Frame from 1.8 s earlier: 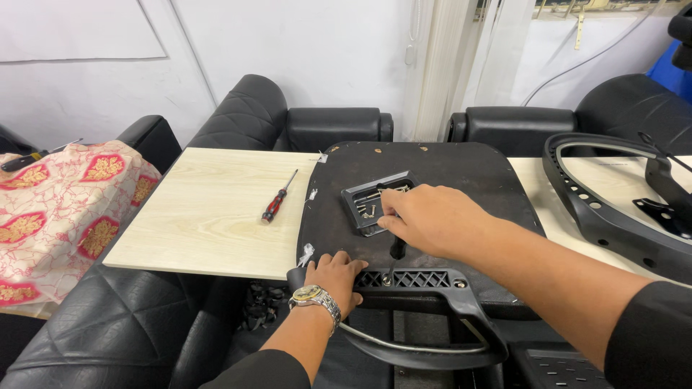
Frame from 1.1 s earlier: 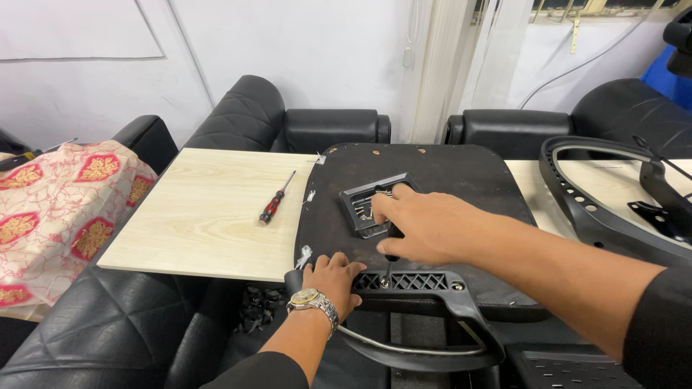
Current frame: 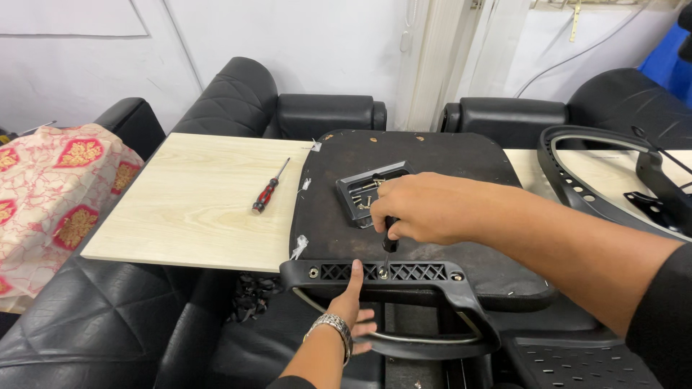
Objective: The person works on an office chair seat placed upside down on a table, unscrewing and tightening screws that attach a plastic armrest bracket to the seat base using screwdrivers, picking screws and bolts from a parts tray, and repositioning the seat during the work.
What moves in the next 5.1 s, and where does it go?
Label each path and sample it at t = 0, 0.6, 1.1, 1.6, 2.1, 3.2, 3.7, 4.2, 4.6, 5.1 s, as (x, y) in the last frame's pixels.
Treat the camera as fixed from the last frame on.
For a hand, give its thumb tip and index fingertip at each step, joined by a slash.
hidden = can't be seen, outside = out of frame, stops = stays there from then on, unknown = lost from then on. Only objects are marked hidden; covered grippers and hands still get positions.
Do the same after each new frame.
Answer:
left hand: (356, 266)/(359, 296) (376, 272)/(353, 299) (377, 268)/(355, 293) (378, 267)/(355, 293) (377, 267)/(352, 295) (375, 267)/(351, 297) stops
right hand: (392, 240)/(385, 230) (399, 239)/(385, 223) (365, 232)/(381, 219) (374, 234)/(384, 228) (390, 234)/(381, 228) (374, 241)/(382, 231) (391, 235)/(386, 234) (363, 229)/(373, 220) (389, 234)/(377, 232) (377, 241)/(379, 239)

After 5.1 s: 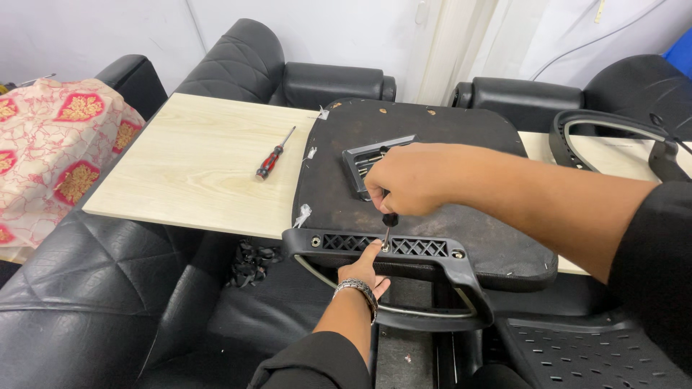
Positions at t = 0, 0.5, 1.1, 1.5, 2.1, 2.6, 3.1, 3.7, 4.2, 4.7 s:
black-handled screwdriver: (390, 217) (396, 221) (396, 216) (400, 219) (393, 220) (401, 213) (504, 219) (504, 231) (494, 224) (498, 225)
left hand: (377, 239)/(365, 264) (377, 239)/(379, 261) (377, 235)/(350, 266) (380, 236)/(352, 265) (383, 238)/(353, 266) (378, 239)/(370, 269) (450, 266)/(450, 236) (451, 266)/(448, 244) stops
right hand: (389, 212)/(390, 211) (391, 215)/(400, 204) (405, 217)/(393, 210) (393, 207)/(415, 202) (392, 210)/(395, 203) (396, 195)/(412, 184) (511, 213)/(520, 208) (507, 227)/(516, 220) (505, 234)/(495, 218) (508, 235)/(501, 218)

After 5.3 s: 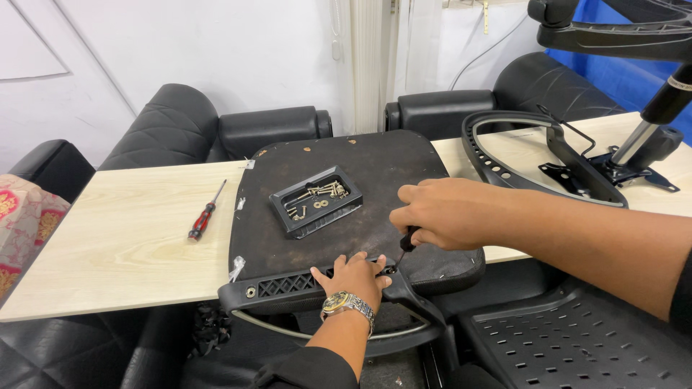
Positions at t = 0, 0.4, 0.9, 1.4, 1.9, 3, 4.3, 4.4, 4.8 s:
black-handled screwdriver: (409, 241) (401, 245) (394, 246) (388, 255) (398, 252) (400, 230) (413, 228) (407, 220) (393, 205)
left hand: (387, 283)/(384, 261) (386, 282)/(384, 262) (386, 282)/(383, 261) (385, 287)/(383, 272) (388, 287)/(384, 265) (367, 283)/(379, 241) (310, 240)/(308, 242) (305, 218)/(304, 219) (329, 190)/(327, 188)
right hand: (417, 248)/(410, 234) (412, 252)/(398, 241) (378, 229)/(389, 220) (393, 261)/(391, 253) (388, 239)/(401, 238) (418, 234)/(401, 222) (432, 260)/(416, 223) (425, 257)/(408, 225) (389, 211)/(379, 203)

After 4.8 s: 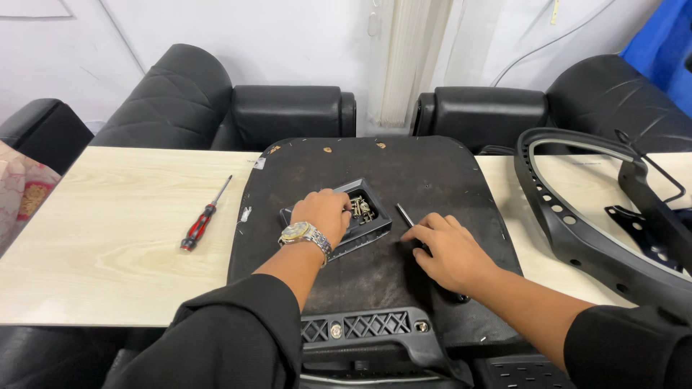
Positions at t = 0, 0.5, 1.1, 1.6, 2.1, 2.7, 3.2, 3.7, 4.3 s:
black-handled screwdriver: (424, 246) (428, 254) (429, 255) (425, 251) (437, 264) stops
brass-colored bolt: hidden hidden hidden (339, 207) (253, 260) (278, 291) (274, 303) (275, 312) (272, 319)
left hand: (349, 215)/(346, 211) (348, 209)/(346, 208) (354, 221)/(351, 214) (339, 203)/(335, 207) (243, 269)/(249, 268) (255, 307)/(263, 308) (242, 305)/(251, 312) (235, 326)/(279, 331) (245, 320)/(279, 337)
right hand: (418, 254)/(407, 240) (416, 249)/(403, 235) (418, 249)/(404, 236) (416, 247)/(403, 229) (363, 277)/(353, 270) (265, 309)/(268, 314) (258, 308)/(261, 318) (259, 317)/(267, 326) (246, 330)/(261, 318)

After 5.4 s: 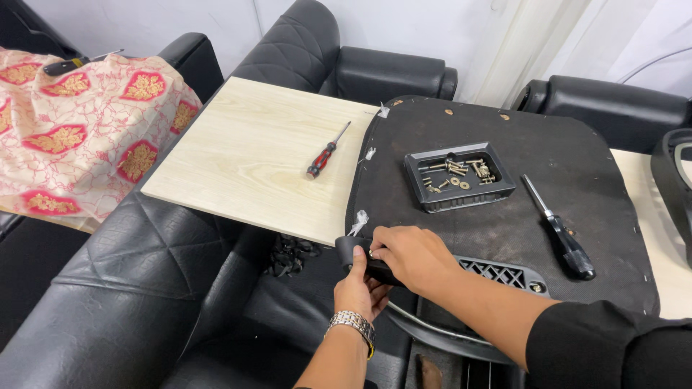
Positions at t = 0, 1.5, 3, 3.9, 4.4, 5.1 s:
black-handled screwdriver: (560, 231) (404, 220) (370, 234) (370, 226) (378, 221) (372, 220)
left hand: (356, 245)/(377, 265) (352, 251)/(368, 274) (354, 247)/(368, 271) (352, 248)/(369, 271) (354, 246)/(317, 245) (346, 231)/(325, 228)
right hand: (376, 252)/(380, 249) (423, 209)/(416, 178) (343, 211)/(367, 196) (369, 223)/(331, 209) (358, 189)/(373, 184) (359, 197)/(364, 187)

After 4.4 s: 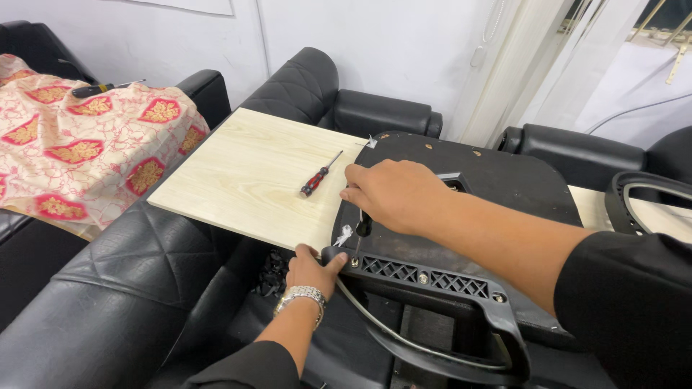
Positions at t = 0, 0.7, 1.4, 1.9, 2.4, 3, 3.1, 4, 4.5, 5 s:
black-handled screwdriver: (363, 226) (358, 224) (353, 220) (349, 219) (357, 221) (348, 241) (352, 235) (354, 223) (353, 222) (352, 230)
left hand: (342, 257)/(308, 256) (336, 243)/(317, 241) (346, 247)/(318, 237) (350, 253)/(359, 280) (368, 256)/(361, 278) (371, 257)/(362, 276) stops
right hand: (347, 196)/(360, 193) (347, 203)/(352, 196) (359, 217)/(336, 206) (336, 218)/(347, 208) (342, 211)/(362, 209) (346, 241)/(349, 225) (341, 225)/(355, 209) (349, 224)/(333, 213) (346, 224)/(336, 212) (350, 224)/(345, 206)

